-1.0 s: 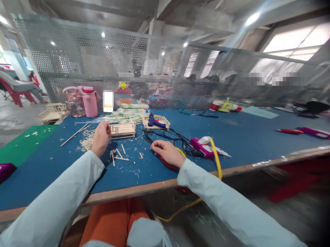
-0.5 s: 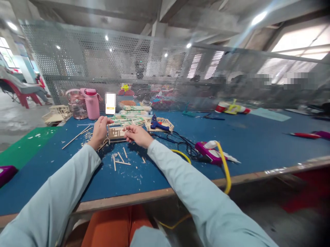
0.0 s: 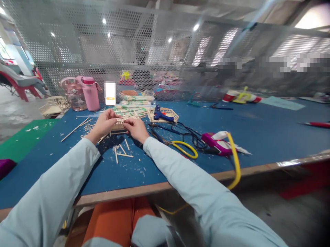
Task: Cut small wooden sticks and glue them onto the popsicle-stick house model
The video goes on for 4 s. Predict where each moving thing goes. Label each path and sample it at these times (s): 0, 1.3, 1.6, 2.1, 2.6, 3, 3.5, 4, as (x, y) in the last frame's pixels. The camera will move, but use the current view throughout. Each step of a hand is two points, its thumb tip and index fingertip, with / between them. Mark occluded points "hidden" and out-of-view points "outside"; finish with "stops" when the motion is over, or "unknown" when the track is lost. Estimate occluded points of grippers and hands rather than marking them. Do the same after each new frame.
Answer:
popsicle-stick house model: (119, 126) (118, 128) (119, 128) (119, 126) (128, 126) (131, 107) (129, 117) (128, 125)
short wooden stick piece: (120, 119) (123, 121) (123, 121) (123, 122) (161, 105) (156, 111) hidden hidden
left hand: (116, 122)/(113, 117) (123, 119)/(114, 117) (122, 119)/(114, 117) (118, 112)/(114, 112) (142, 123)/(143, 118) (126, 87)/(119, 85) (115, 115)/(106, 117) (113, 134)/(110, 134)
right hand: (123, 124)/(122, 126) (124, 125)/(121, 123) (123, 123)/(121, 125) (123, 124)/(122, 126) (158, 106)/(159, 111) (158, 109)/(157, 111) (150, 109)/(153, 110) (148, 113)/(148, 113)

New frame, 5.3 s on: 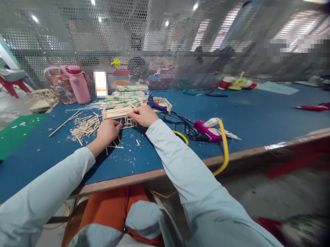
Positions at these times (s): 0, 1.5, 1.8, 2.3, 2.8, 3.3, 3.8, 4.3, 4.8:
red and yellow scissors: (178, 137) (178, 137) (178, 137) (178, 137) (178, 137) (178, 137) (178, 137) (178, 137) (157, 139)
right hand: (127, 114)/(133, 122) (132, 117)/(130, 117) (130, 121)/(131, 119) (130, 122)/(130, 119) (130, 121)/(130, 119) (130, 121)/(130, 118) (136, 115)/(135, 114) (164, 120)/(160, 118) (164, 137)/(166, 132)

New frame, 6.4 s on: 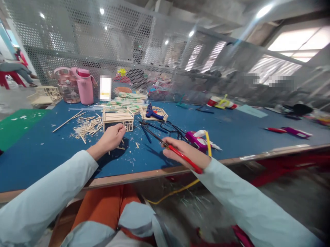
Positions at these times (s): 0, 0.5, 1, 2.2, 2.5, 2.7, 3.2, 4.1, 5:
red and yellow scissors: (169, 147) (148, 139) (150, 144) (166, 142) (168, 142) stops
short wooden stick piece: hidden (133, 129) (134, 132) (131, 138) (129, 131) (125, 125) (123, 126) (121, 128) hidden
left hand: (124, 128)/(124, 135) (134, 130)/(132, 137) (134, 133)/(130, 140) (131, 138)/(129, 140) (129, 132)/(128, 134) (126, 127)/(126, 129) (125, 140)/(122, 144) (121, 130)/(120, 132) (121, 129)/(120, 132)
right hand: (161, 152)/(162, 149) (147, 144)/(144, 145) (139, 146)/(146, 149) (168, 144)/(166, 140) (147, 132)/(145, 130) (123, 127)/(124, 130) (130, 120)/(131, 123) (122, 128)/(120, 130) (136, 124)/(135, 119)

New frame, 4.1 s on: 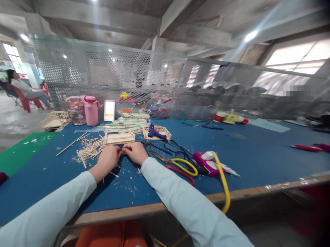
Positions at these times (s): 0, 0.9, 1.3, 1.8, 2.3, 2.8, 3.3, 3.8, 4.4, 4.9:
right hand: (123, 149)/(121, 151) (137, 145)/(137, 140) (132, 148)/(132, 146) (133, 151)/(133, 151) (125, 148)/(124, 148) (130, 148)/(129, 149) (125, 148)/(123, 149) (122, 150)/(121, 150) (135, 143)/(135, 139) (130, 145)/(131, 142)

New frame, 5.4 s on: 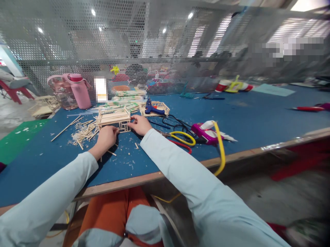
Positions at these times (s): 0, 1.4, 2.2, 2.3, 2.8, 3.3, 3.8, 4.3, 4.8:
blue hot glue gun: (152, 108) (139, 123) (133, 125) (133, 125) (135, 126) (134, 125) (151, 111) (132, 123) (131, 122)
left hand: (119, 130)/(118, 132) (88, 119)/(92, 123) (97, 116)/(99, 114) (96, 117)/(99, 114) (94, 113)/(93, 111) (107, 119)/(108, 118) (117, 128)/(118, 129) (108, 119)/(109, 120) (108, 119)/(110, 120)
right hand: (127, 124)/(129, 120) (140, 128)/(138, 125) (133, 131)/(131, 125) (133, 131)/(131, 125) (134, 130)/(132, 125) (134, 130)/(132, 124) (150, 116)/(149, 118) (132, 128)/(132, 124) (133, 128)/(131, 123)

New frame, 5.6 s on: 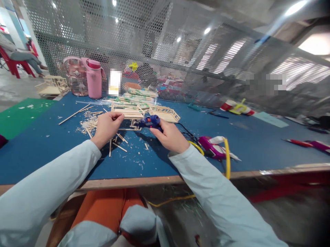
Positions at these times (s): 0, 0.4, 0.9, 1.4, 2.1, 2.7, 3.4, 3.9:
blue hot glue gun: (151, 122) (175, 97) (163, 106) (162, 106) (162, 106) (162, 107) (158, 113) (159, 112)
left hand: (123, 116)/(124, 117) (127, 124)/(127, 124) (128, 124)/(128, 124) (127, 125)/(126, 124) (127, 125)/(126, 126) (127, 125)/(127, 126) (124, 126)/(124, 126) (108, 101)/(108, 105)
right hand: (152, 129)/(149, 123) (170, 101)/(169, 102) (161, 109)/(161, 108) (160, 109)/(160, 107) (160, 109)/(160, 107) (161, 109)/(160, 108) (160, 117)/(160, 109) (161, 117)/(164, 106)

